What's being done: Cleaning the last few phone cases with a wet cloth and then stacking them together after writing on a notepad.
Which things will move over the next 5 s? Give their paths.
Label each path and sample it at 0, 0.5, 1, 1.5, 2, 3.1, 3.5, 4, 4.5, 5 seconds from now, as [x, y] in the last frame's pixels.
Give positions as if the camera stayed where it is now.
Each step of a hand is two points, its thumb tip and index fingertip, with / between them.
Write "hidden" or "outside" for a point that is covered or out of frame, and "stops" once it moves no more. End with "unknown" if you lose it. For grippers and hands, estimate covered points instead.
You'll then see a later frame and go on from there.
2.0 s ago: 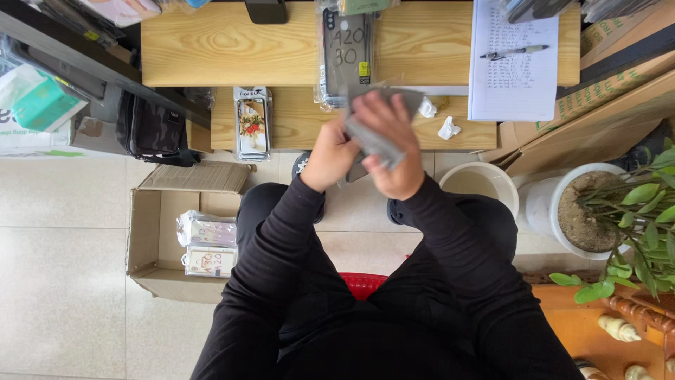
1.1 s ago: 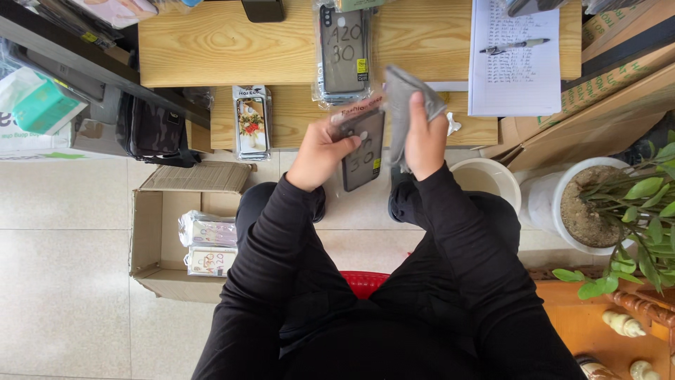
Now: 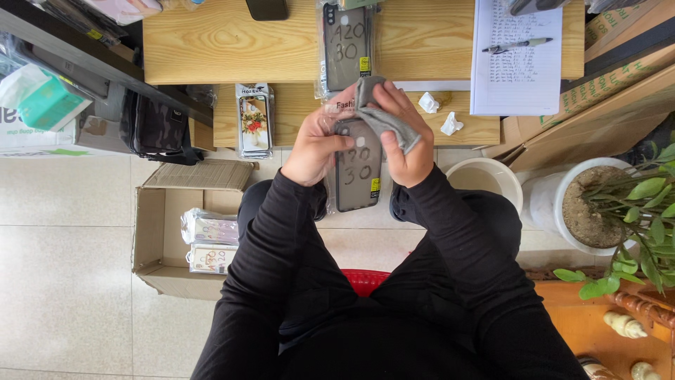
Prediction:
smoky phone case in clear plastic sleeve: [356, 158] [355, 161] [368, 159] [363, 170] [360, 178] [363, 165] [370, 164] [362, 174] [360, 174] [356, 161]
gray cleaning cloth: [382, 114] [359, 126] [399, 103] [371, 118] [371, 127] [378, 117] [400, 113] [376, 125] [376, 123] [397, 116]
left hand: [355, 146]/[354, 93] [378, 141]/[379, 100] [374, 157]/[381, 102] [373, 158]/[379, 139] [372, 163]/[377, 133] [366, 148]/[369, 92] [374, 162]/[383, 104] [372, 157]/[380, 141] [372, 156]/[379, 130] [353, 148]/[353, 88]
right hand: [383, 136]/[369, 105] [353, 170]/[340, 120] [403, 100]/[396, 81] [361, 164]/[340, 127] [359, 172]/[338, 136] [377, 134]/[374, 94] [411, 98]/[387, 104] [359, 160]/[343, 126] [359, 157]/[344, 124] [424, 112]/[409, 99]

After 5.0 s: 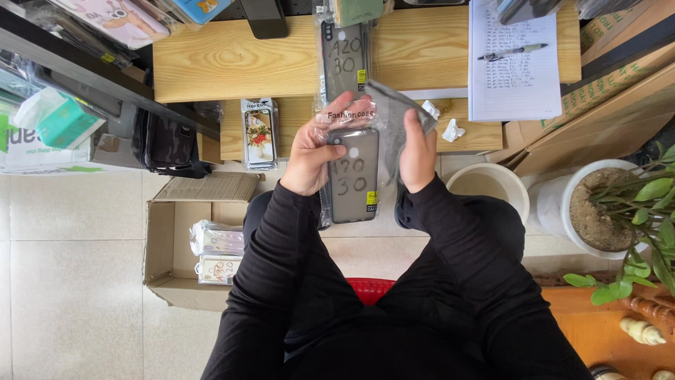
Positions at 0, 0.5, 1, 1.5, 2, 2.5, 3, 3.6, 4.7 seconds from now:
smoky phone case in clear plastic sleeve: [353, 169] [369, 174] [339, 134] [371, 162] [365, 161] [369, 165] [364, 177] [328, 123] [348, 99]
gray cleaning cloth: [394, 125] [393, 113] [399, 123] [399, 117] [380, 121] [409, 115] [372, 120] [385, 140] [365, 137]
left hand: [351, 156]/[349, 99] [369, 173]/[375, 119] [320, 115]/[319, 93] [371, 156]/[374, 122] [357, 164]/[364, 105] [362, 166]/[369, 107] [364, 169]/[371, 119] [306, 110]/[285, 74] [311, 110]/[352, 100]
right hand: [420, 119]/[406, 107] [394, 120]/[377, 102] [426, 126]/[421, 112] [397, 119]/[385, 95] [377, 139]/[369, 106] [424, 103]/[413, 94] [374, 138]/[365, 103] [397, 123]/[395, 124] [343, 173]/[333, 137]

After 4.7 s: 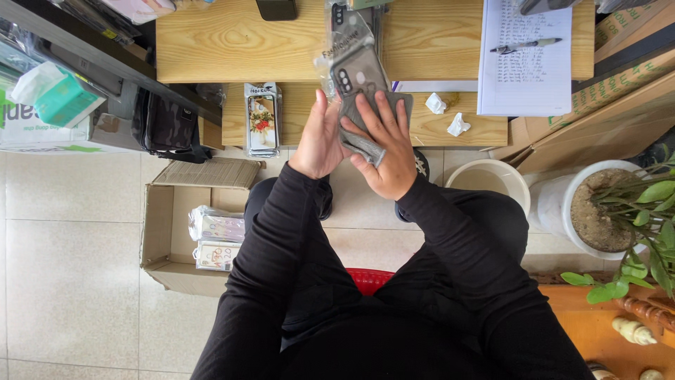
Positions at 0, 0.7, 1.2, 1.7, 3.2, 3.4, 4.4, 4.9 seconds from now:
smoky phone case in clear plastic sleeve: [359, 84] [391, 130] [308, 66] [334, 75] [374, 100] [350, 85] [375, 89] [382, 113]
gray cleaning cloth: [374, 125] [427, 89] [346, 136] [400, 114] [421, 100] [420, 96] [383, 113] [438, 91]
left hand: [320, 94]/[362, 86] [385, 144]/[393, 129] [272, 83]/[301, 64] [356, 111]/[359, 102] [384, 139]/[386, 133] [360, 124]/[364, 115] [352, 119]/[383, 117] [378, 143]/[384, 94]
right hand: [351, 161]/[341, 123] [446, 102]/[435, 74] [339, 171]/[328, 135] [430, 121]/[420, 105] [414, 102]/[402, 90] [421, 95]/[403, 103] [358, 159]/[353, 111] [472, 89]/[458, 58]

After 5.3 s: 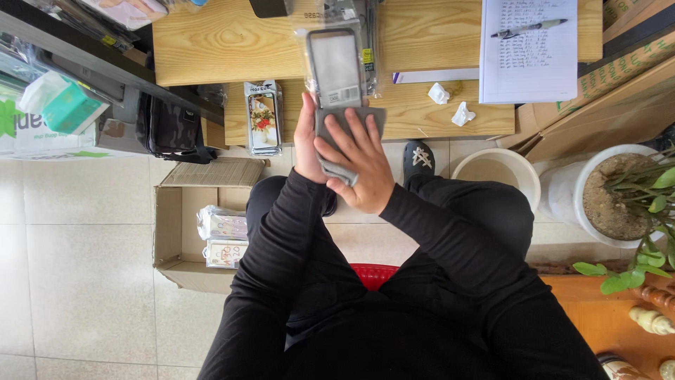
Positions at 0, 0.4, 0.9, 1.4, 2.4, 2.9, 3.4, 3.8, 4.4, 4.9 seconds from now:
smoky phone case in clear plastic sleeve: [337, 82] [387, 90] [361, 93] [351, 88] [359, 76] [392, 141] [365, 145] [362, 131] [368, 130] [371, 130]
gray cleaning cloth: [348, 139] [386, 98] [432, 81] [386, 117] [365, 118] [406, 91] [380, 106] [372, 115] [421, 83] [377, 114]
left hand: [306, 98]/[353, 93] [363, 122]/[391, 106] [348, 112]/[339, 76] [333, 106]/[334, 74] [324, 102]/[340, 65] [397, 149]/[390, 97] [374, 129]/[375, 122] [363, 132]/[373, 118] [368, 125]/[375, 87] [376, 141]/[380, 122]
right hand: [333, 187]/[318, 144] [372, 133]/[372, 88] [466, 78]/[454, 60] [376, 129]/[379, 86] [341, 153]/[339, 105] [406, 111]/[397, 60] [381, 131]/[368, 91] [358, 141]/[346, 106] [421, 107]/[406, 65] [354, 150]/[342, 114]

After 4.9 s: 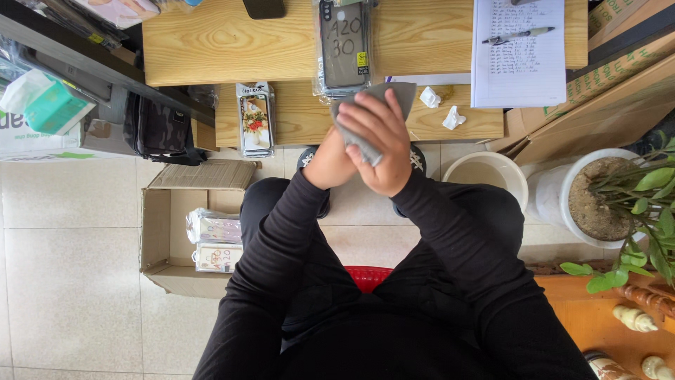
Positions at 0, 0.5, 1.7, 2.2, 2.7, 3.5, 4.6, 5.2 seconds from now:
smoky phone case in clear plastic sleeve: [366, 133] [369, 132] [363, 153] [358, 159] [362, 164] [360, 169] [349, 165] [352, 144]
gray cleaning cloth: [372, 118] [393, 107] [394, 96] [373, 115] [375, 119] [371, 108] [364, 114] [404, 104]
left hand: [370, 144]/[374, 126] [374, 151]/[394, 121] [366, 147]/[367, 88] [361, 139]/[363, 89] [366, 139]/[369, 91] [371, 153]/[378, 116] [372, 145]/[379, 121] [346, 138]/[339, 78]
right hand: [350, 154]/[337, 118] [405, 107]/[382, 89] [396, 97]/[388, 91] [367, 125]/[361, 115] [369, 126]/[362, 123] [362, 148]/[345, 102] [365, 139]/[357, 99] [427, 100]/[413, 87]

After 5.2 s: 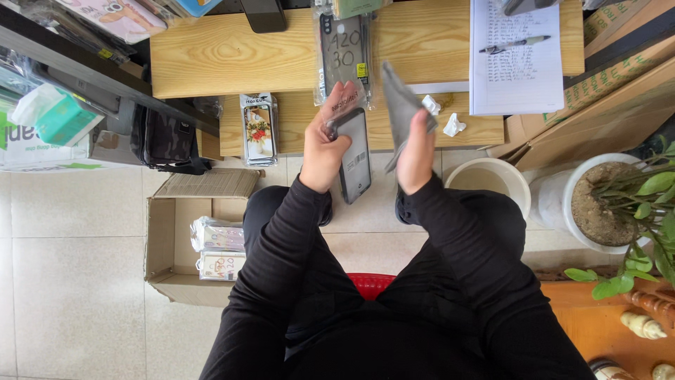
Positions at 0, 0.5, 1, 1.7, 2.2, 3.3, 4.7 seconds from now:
smoky phone case in clear plastic sleeve: [352, 151] [374, 170] [361, 170] [347, 154] [369, 171] [355, 174] [297, 148]
gray cleaning cloth: [403, 111] [390, 107] [384, 112] [392, 118] [379, 116] [364, 117] [415, 56]
left hand: [346, 145]/[339, 86] [371, 167]/[380, 110] [367, 141]/[369, 104] [348, 140]/[335, 81] [364, 166]/[367, 106] [358, 160]/[358, 118] [288, 99]/[311, 78]
right hand: [425, 107]/[411, 95] [392, 112]/[390, 85] [373, 156]/[362, 108] [411, 112]/[409, 119] [373, 126]/[373, 93] [363, 145]/[349, 118] [426, 97]/[420, 87]

